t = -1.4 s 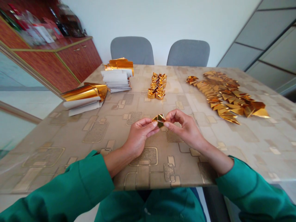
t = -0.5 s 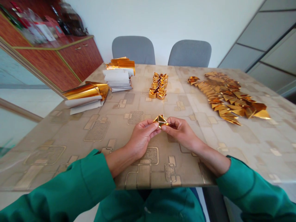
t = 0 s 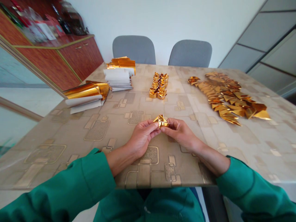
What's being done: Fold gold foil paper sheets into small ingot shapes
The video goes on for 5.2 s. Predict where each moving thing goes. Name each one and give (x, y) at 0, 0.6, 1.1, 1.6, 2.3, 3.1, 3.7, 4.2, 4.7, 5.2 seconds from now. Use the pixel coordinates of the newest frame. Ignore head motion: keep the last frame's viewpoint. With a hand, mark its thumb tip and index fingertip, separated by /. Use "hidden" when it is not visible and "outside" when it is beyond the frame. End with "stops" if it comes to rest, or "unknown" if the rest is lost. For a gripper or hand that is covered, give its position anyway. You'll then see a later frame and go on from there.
right hand: (159, 128)/(162, 130) (167, 121)/(169, 125) (165, 125)/(171, 129) (164, 125)/(171, 129) (165, 125)/(172, 131) (165, 124)/(168, 128) (168, 120)/(169, 130) (163, 125)/(165, 128) (165, 124)/(165, 125) (164, 124)/(164, 124)

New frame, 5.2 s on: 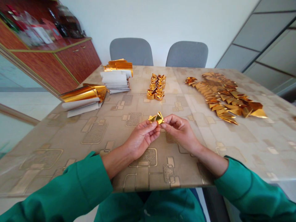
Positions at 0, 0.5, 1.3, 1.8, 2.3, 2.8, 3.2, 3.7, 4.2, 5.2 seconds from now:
right hand: (162, 125)/(162, 126) (164, 122)/(162, 128) (164, 122)/(162, 122) (166, 118)/(168, 125) (165, 120)/(167, 124) (166, 118)/(170, 126) (166, 117)/(165, 121) (163, 121)/(163, 130) (162, 123)/(163, 126) (162, 124)/(162, 114)

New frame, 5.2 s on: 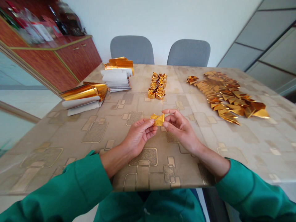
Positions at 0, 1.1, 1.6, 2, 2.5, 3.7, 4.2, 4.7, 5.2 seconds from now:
small folded gold foil ingot: (158, 119) (158, 118) (161, 115) (163, 116) (162, 118) (160, 121) (161, 122) (163, 123) (157, 118)
left hand: (155, 120)/(154, 121) (158, 121)/(153, 122) (157, 119)/(152, 121) (158, 120)/(153, 122) (161, 122)/(152, 125) (160, 122)/(158, 118) (162, 124)/(161, 121) (163, 125)/(162, 123) (157, 120)/(154, 118)
right hand: (163, 123)/(163, 113) (165, 121)/(161, 114) (167, 118)/(164, 110) (163, 121)/(166, 122) (163, 120)/(168, 126) (162, 124)/(167, 127) (160, 127)/(164, 129) (160, 126)/(168, 121) (160, 125)/(164, 130)

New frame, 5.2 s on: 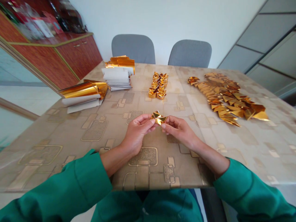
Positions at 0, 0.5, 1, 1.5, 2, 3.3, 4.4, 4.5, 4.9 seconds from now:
small folded gold foil ingot: (159, 118) (161, 120) (160, 123) (161, 125) (165, 119) (166, 126) (169, 130) (167, 130) (165, 127)
left hand: (158, 120)/(155, 118) (161, 123)/(158, 121) (161, 124)/(156, 123) (161, 121)/(158, 123) (159, 119)/(157, 119) (165, 126)/(161, 127) (166, 131)/(164, 132) (165, 131)/(162, 131) (162, 129)/(160, 124)
right hand: (161, 125)/(165, 130) (162, 126)/(166, 132) (164, 123)/(166, 130) (164, 125)/(168, 130) (165, 123)/(172, 126) (169, 120)/(168, 130) (170, 124)/(177, 132) (170, 124)/(177, 131) (168, 123)/(175, 130)

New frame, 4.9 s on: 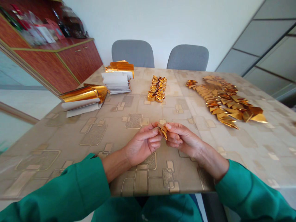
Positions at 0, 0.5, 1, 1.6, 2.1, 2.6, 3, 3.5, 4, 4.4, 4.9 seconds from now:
small folded gold foil ingot: (163, 131) (162, 129) (159, 132) (159, 132) (159, 131) (163, 130) (157, 125) (159, 126) (157, 123) (176, 103) (176, 88)
left hand: (160, 132)/(159, 128) (159, 130)/(159, 125) (159, 130)/(159, 124) (161, 130)/(158, 126) (162, 132)/(158, 126) (162, 136)/(166, 123) (159, 130)/(158, 123) (157, 130)/(158, 124) (158, 129)/(157, 119) (153, 130)/(159, 121) (123, 121)/(127, 117)
right hand: (166, 126)/(174, 134) (164, 126)/(170, 134) (164, 125)/(171, 135) (162, 126)/(168, 134) (162, 126)/(166, 133) (166, 126)/(171, 131) (166, 124)/(166, 124) (161, 133)/(157, 127) (163, 127)/(157, 126) (180, 107)/(176, 106) (181, 89)/(177, 88)

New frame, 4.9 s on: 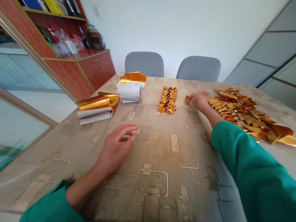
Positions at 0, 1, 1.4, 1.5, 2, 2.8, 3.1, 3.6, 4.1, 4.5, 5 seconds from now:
small folded gold foil ingot: (187, 99) (177, 90) stops
gold foil sheet with white back: (95, 105) (95, 105) (94, 108) (94, 108) (132, 128) (170, 150) (166, 163) (162, 164) (166, 154) (163, 147) (162, 144)
left hand: (134, 134)/(138, 130) (94, 114)/(99, 110) (94, 115)/(94, 116) (94, 115)/(93, 115) (128, 127)/(130, 122) (158, 144)/(160, 134) (156, 145)/(165, 138) (159, 148)/(161, 151) (160, 153)/(168, 147) (173, 195)/(175, 159) (174, 192)/(174, 157)
right hand: (192, 100)/(188, 99) (186, 89)/(183, 89) (189, 97)/(186, 96) (192, 103)/(189, 102) (188, 138)/(184, 126) (187, 137)/(180, 126) (182, 156)/(172, 146) (178, 169)/(174, 169) (169, 151)/(173, 154) (172, 145)/(172, 147) (173, 142)/(175, 145)

